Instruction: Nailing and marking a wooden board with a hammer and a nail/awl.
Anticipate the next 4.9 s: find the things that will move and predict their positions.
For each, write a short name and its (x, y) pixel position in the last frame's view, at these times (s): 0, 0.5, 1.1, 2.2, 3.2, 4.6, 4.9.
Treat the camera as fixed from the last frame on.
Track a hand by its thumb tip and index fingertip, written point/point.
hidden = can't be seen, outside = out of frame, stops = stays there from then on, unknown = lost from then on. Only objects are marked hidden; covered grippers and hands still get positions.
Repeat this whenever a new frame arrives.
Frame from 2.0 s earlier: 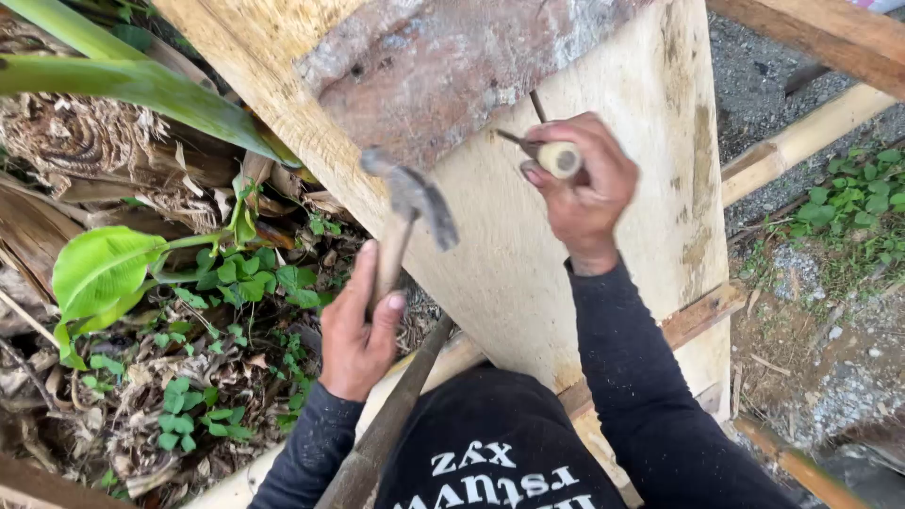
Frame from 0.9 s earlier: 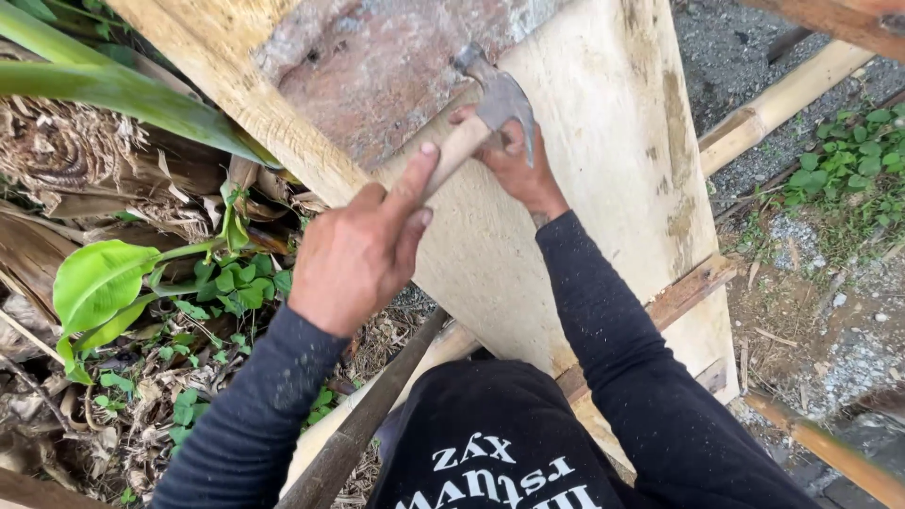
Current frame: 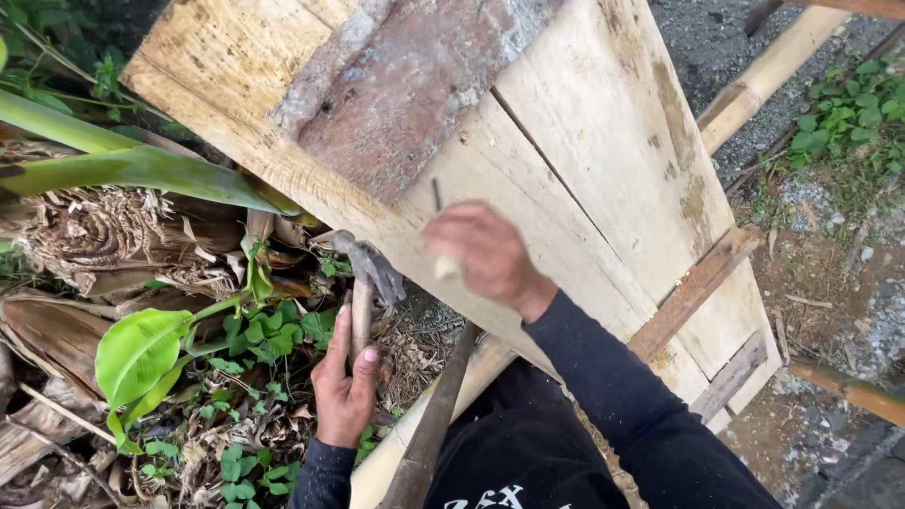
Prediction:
claw hammer with wooden handle: (362, 304) (428, 254) (505, 86) (517, 62) (527, 27) (405, 127) (398, 154)
awl with pale wooden handle: (443, 240) (564, 81) (569, 64) (492, 140) (547, 38) (528, 99) (565, 36)
left hand: (373, 345)/(342, 305) (425, 297)/(403, 250) (476, 175)/(453, 84) (481, 156)/(477, 67) (504, 148)/(470, 42) (410, 205)/(377, 143) (408, 220)/(370, 164)
right hand: (433, 251)/(429, 248) (548, 85)/(561, 69) (547, 68)/(563, 53) (489, 150)/(497, 129) (520, 45)/(543, 28) (511, 101)/(525, 88) (556, 38)/(571, 23)

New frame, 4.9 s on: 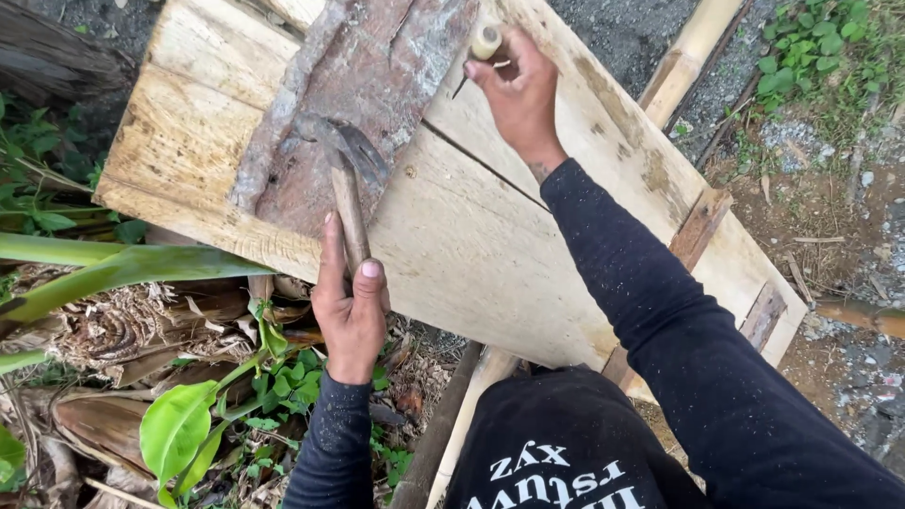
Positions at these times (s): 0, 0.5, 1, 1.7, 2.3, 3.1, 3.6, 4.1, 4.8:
claw hammer with wooden handle: (346, 201) (380, 145) (413, 93) (404, 74) (438, 83) (395, 104) (524, 93) (489, 99) (301, 124)
awl with pale wooden handle: (477, 57) (464, 65) (471, 90) (480, 67) (493, 71) (508, 77) (500, 71) (479, 94) (500, 70)
left hand: (368, 258)/(325, 215) (402, 223)/(341, 166) (427, 189)/(386, 130) (405, 165)/(363, 96) (415, 157)/(410, 95) (403, 183)/(359, 123) (470, 179)/(456, 114) (475, 148)/(492, 88) (329, 198)/(282, 143)
right hand: (469, 60)/(478, 43) (453, 84)/(457, 59) (460, 107)/(464, 84) (481, 73)/(478, 42) (454, 87)/(442, 60) (496, 82)/(503, 66) (495, 78)/(503, 60) (490, 93)/(494, 77) (499, 66)/(500, 57)

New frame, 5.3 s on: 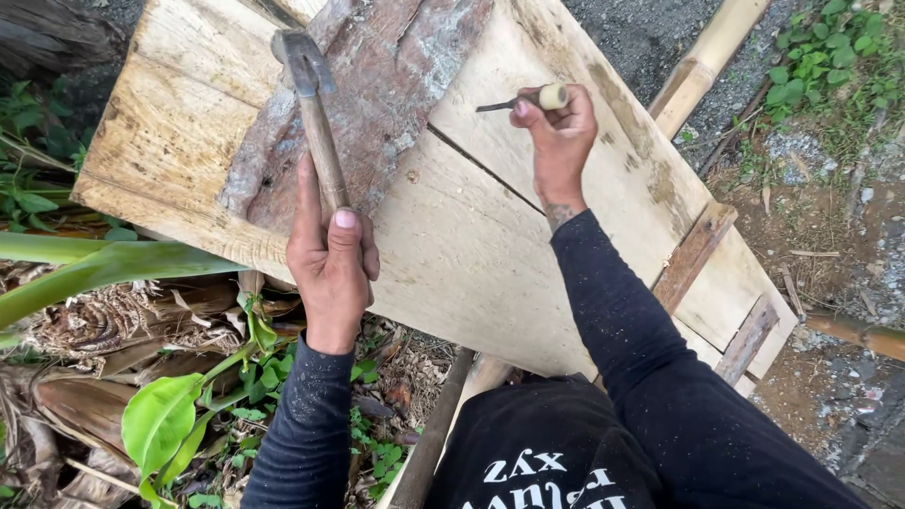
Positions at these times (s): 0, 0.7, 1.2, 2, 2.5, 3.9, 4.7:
claw hammer with wooden handle: (320, 139) (593, 194) (707, 240) (548, 137) (517, 222) (600, 194) (513, 156)
awl with pale wooden handle: (527, 100) (519, 99) (519, 101) (518, 102) (511, 100) (518, 109) (509, 117)
left hand: (344, 209)/(301, 158) (534, 266)/(542, 199) (556, 279)/(626, 254) (510, 200)/(525, 143) (497, 286)/(485, 230) (524, 225)/(560, 200) (455, 210)/(488, 158)
right hand: (526, 95)/(545, 91) (513, 99)/(533, 95) (509, 100)/(532, 99) (505, 101)/(517, 85) (504, 106)/(509, 94) (510, 110)/(529, 104) (513, 135)/(536, 106)

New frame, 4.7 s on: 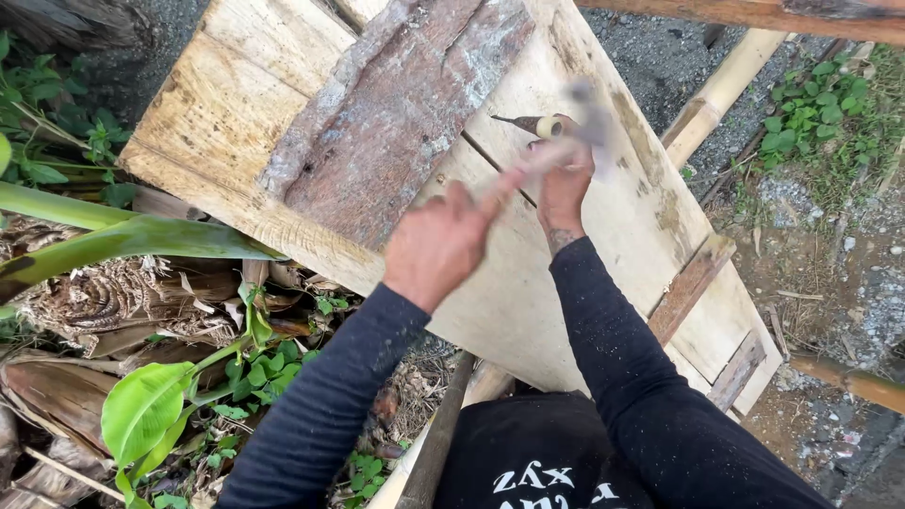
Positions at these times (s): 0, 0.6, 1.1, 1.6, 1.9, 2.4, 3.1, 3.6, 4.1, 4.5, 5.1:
claw hammer with wooden handle: (537, 160) (456, 217) (395, 254) (389, 255) (380, 271) (387, 268) (408, 189) (457, 127) (438, 167) (329, 184) (400, 184)
awl with pale wooden handle: (529, 124) (516, 97) (500, 149) (439, 149) (488, 160) (511, 93) (501, 73) (511, 107) (520, 138) (543, 93) (516, 98)
left hand: (474, 206)/(514, 159) (454, 276)/(428, 223) (404, 299)/(380, 260) (399, 303)/(374, 266) (395, 313)/(368, 280) (401, 313)/(374, 277) (411, 273)/(364, 215) (440, 208)/(411, 158) (427, 239)/(408, 179) (349, 251)/(314, 204) (402, 267)/(350, 209)
right hand: (531, 142)/(556, 117) (528, 41)/(518, 58) (501, 162)/(499, 152) (430, 178)/(416, 162) (487, 168)/(492, 147) (505, 92)/(513, 68) (483, 92)/(480, 69) (489, 111)/(490, 97) (501, 143)/(506, 116) (545, 98)/(547, 79) (481, 114)/(482, 92)

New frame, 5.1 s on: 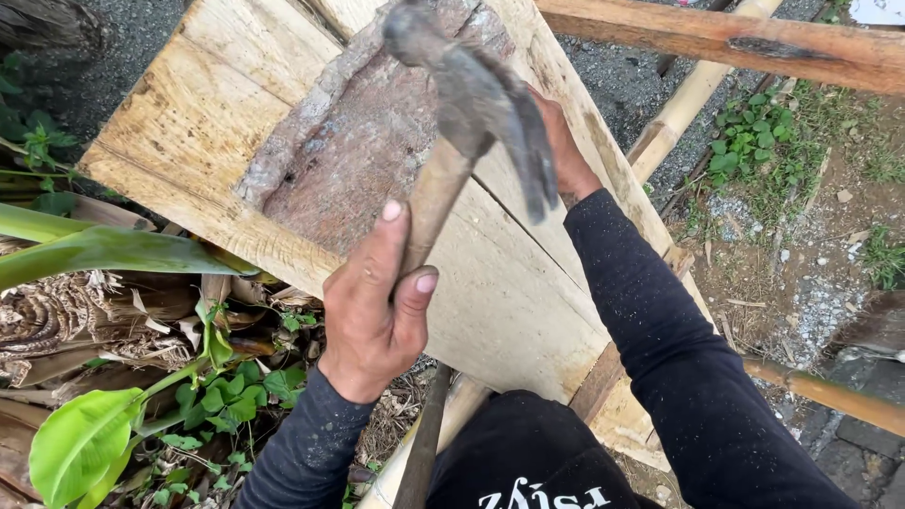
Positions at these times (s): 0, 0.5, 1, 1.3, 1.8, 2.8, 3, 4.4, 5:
claw hammer with wooden handle: (441, 181) (517, 184) (456, 134) (439, 190) (377, 184) (512, 140) (535, 134) (416, 134) (488, 113)
awl with pale wooden handle: (518, 109) (497, 113) (492, 117) (515, 169) (545, 119) (516, 104) (511, 101) (551, 123) (529, 99)
left hand: (434, 269)/(394, 206) (475, 232)/(478, 196) (434, 207)/(435, 146) (430, 255)/(415, 202) (396, 256)/(356, 202) (480, 238)/(457, 165) (483, 208)/(480, 145) (421, 218)/(384, 159) (476, 209)/(448, 135)
right hand: (486, 123)/(485, 102) (483, 130)/(476, 112) (469, 131)/(479, 96) (504, 171)/(509, 156) (539, 125)/(552, 108) (505, 115)/(508, 100) (507, 110)/(512, 88) (544, 121)/(554, 113) (511, 100)/(530, 95)

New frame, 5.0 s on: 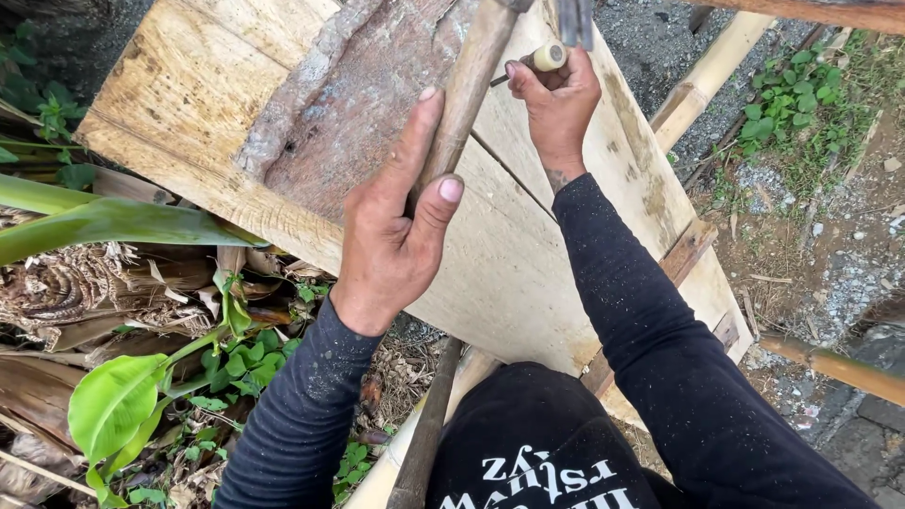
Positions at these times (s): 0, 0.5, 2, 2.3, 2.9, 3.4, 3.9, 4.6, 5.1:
claw hammer with wooden handle: (474, 73) (509, 73) (445, 125) (505, 97) (568, 75) (503, 103) (427, 133) (410, 178) (358, 254)
awl with pale wooden handle: (534, 62) hidden (547, 80) (553, 75) (517, 80) (526, 93) (537, 108) (572, 279) (584, 341)
left hand: (461, 182)/(430, 99) (475, 143)/(477, 83) (443, 210)/(413, 151) (485, 207)/(457, 127) (506, 183)/(503, 120) (464, 170)/(485, 107) (422, 222)/(395, 167) (421, 235)/(385, 182) (392, 308)/(344, 259)
right hand: (514, 64)/(535, 57) (510, 65)/(533, 55) (523, 83)/(544, 82) (518, 83)/(532, 74) (506, 83)/(527, 83) (497, 97)/(527, 40) (520, 107)/(529, 95) (504, 217)/(506, 197) (614, 331)/(626, 318)

